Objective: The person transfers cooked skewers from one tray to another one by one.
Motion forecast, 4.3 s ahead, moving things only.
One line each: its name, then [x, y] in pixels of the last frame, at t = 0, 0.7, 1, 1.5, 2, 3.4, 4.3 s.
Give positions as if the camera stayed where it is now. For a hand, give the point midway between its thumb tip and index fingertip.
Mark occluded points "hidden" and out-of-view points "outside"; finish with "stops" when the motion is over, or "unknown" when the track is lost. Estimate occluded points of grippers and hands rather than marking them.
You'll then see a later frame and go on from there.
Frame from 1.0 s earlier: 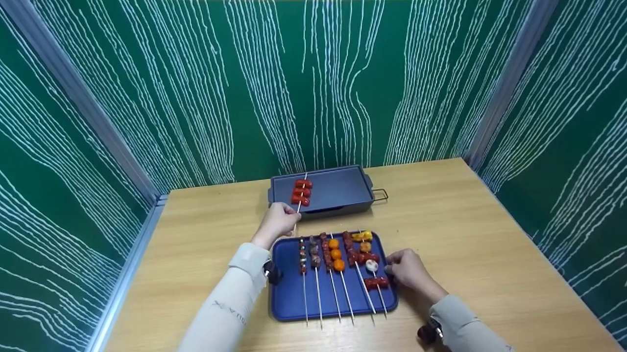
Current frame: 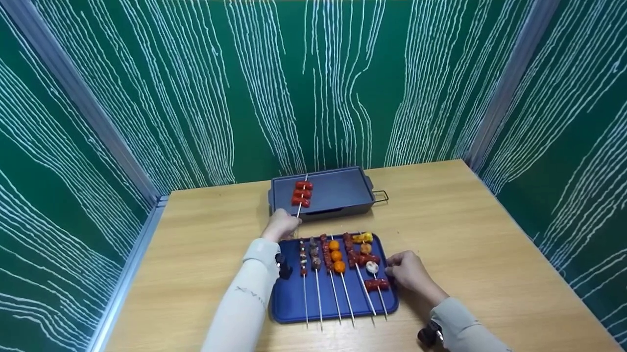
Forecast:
red sausage skewer: [301, 198] [301, 200] [302, 200] [301, 200] [302, 197] [289, 198] [287, 203]

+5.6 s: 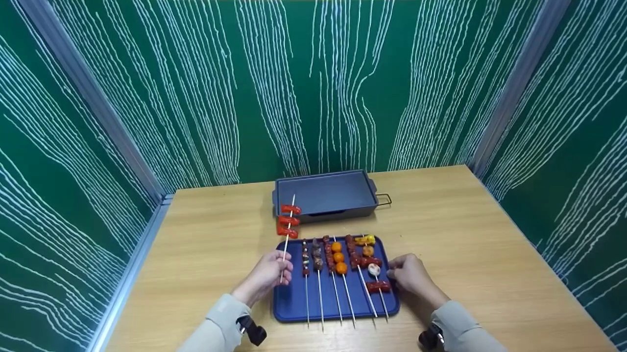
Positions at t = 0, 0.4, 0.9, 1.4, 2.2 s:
red sausage skewer: [288, 228] [287, 243] [286, 261] [287, 270] [290, 270]
left hand: [302, 260] [301, 274] [302, 290] [304, 296] [303, 299]

